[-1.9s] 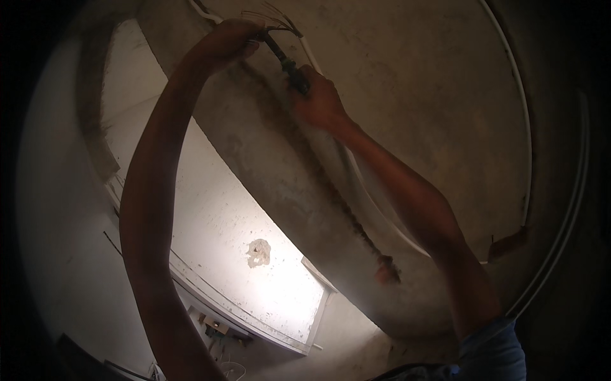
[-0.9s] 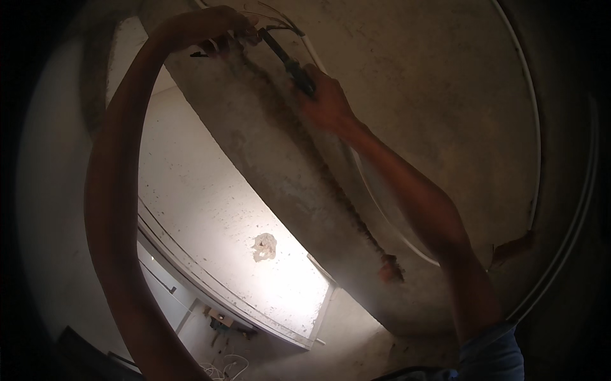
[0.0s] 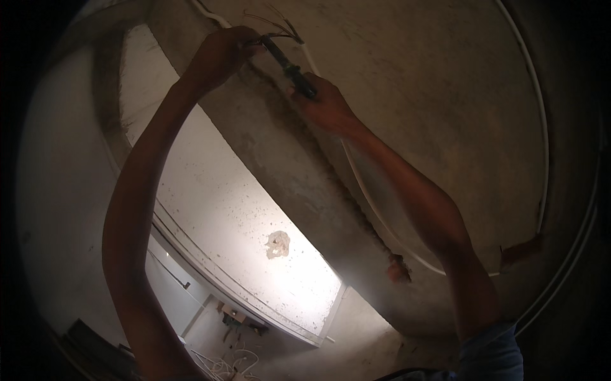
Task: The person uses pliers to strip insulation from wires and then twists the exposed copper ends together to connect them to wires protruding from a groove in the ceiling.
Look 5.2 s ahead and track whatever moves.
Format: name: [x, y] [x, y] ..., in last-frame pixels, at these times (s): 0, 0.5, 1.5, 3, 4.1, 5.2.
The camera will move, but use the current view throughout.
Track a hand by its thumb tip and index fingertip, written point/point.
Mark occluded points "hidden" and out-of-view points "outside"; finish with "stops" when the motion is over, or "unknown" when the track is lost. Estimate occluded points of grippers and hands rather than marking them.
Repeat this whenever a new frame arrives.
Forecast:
dark green-handled pliers: [290, 70] [295, 65] [282, 87] [301, 84] [301, 88] [244, 138]
white sheathed electrical cable: [361, 183] [362, 189] [337, 204] [342, 211] [341, 212] [297, 242]
left hand: [259, 49]/[257, 41] [258, 43]/[262, 34] [258, 60]/[271, 57] [265, 63]/[269, 66] [263, 73]/[268, 72] [227, 106]/[233, 98]
right hand: [288, 90]/[299, 93] [295, 87]/[308, 94] [282, 114]/[294, 112] [286, 89]/[300, 95] [292, 98]/[305, 97] [251, 146]/[245, 133]

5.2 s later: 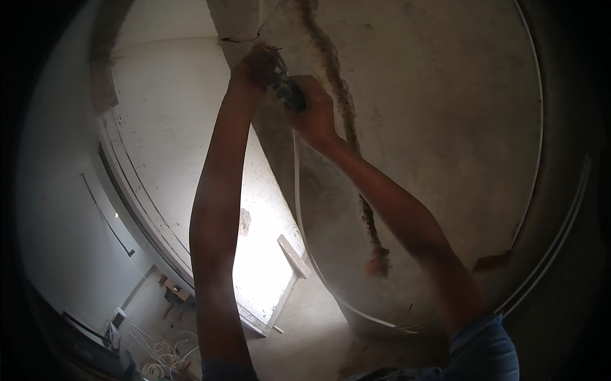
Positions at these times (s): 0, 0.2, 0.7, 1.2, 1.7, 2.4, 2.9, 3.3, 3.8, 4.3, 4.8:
dark green-handled pliers: [285, 88] [233, 103] [255, 104] [222, 90] [237, 77] [295, 46] [223, 89] [174, 79] [163, 62] [167, 62] [192, 75]
white sheathed electrical cable: [300, 219] [258, 233] [217, 236] [190, 247] [199, 222] [275, 194] [192, 253] [192, 234] [178, 245] [171, 244] [182, 249]
left hand: [266, 51]/[273, 46] [236, 72]/[241, 57] [187, 75]/[194, 64] [165, 76]/[180, 60] [194, 71]/[201, 70] [246, 64]/[248, 63] [178, 63]/[184, 65] [143, 59]/[150, 62] [140, 43]/[148, 48] [143, 43]/[148, 48] [161, 63]/[161, 63]
right hand: [289, 99]/[289, 83] [252, 112]/[250, 96] [251, 117]/[255, 116] [219, 100]/[222, 107] [238, 87]/[251, 96] [307, 56]/[317, 50] [223, 104]/[222, 102] [179, 93]/[178, 85] [163, 75]/[161, 63] [168, 78]/[172, 78] [195, 89]/[202, 93]

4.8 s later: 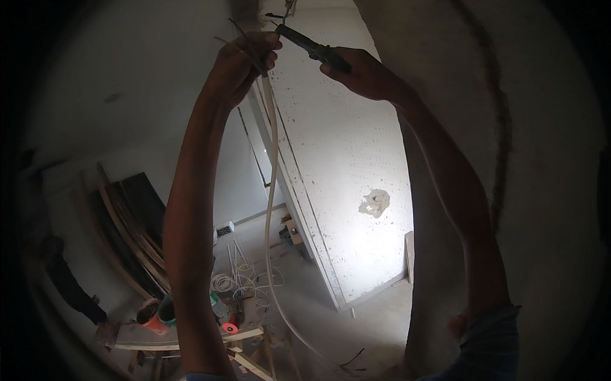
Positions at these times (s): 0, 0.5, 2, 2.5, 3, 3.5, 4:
dark green-handled pliers: [318, 51] [366, 44] [267, 13] [250, 14] [251, 5] [255, 24] [304, 50]
white sheathed electrical cable: [268, 224] [317, 210] [274, 198] [266, 195] [268, 194] [259, 197] [262, 225]
left hand: [273, 38]/[277, 38] [316, 51]/[317, 48] [229, 7]/[247, 10] [230, 5]/[253, 3] [223, 0]/outside [221, 12]/[238, 13] [251, 39]/[263, 37]
right hand: [321, 67]/[333, 72] [361, 56]/[378, 57] [261, 29]/[271, 3] [245, 29]/[251, 5] [246, 22]/outside [258, 40]/[257, 32] [308, 67]/[316, 69]

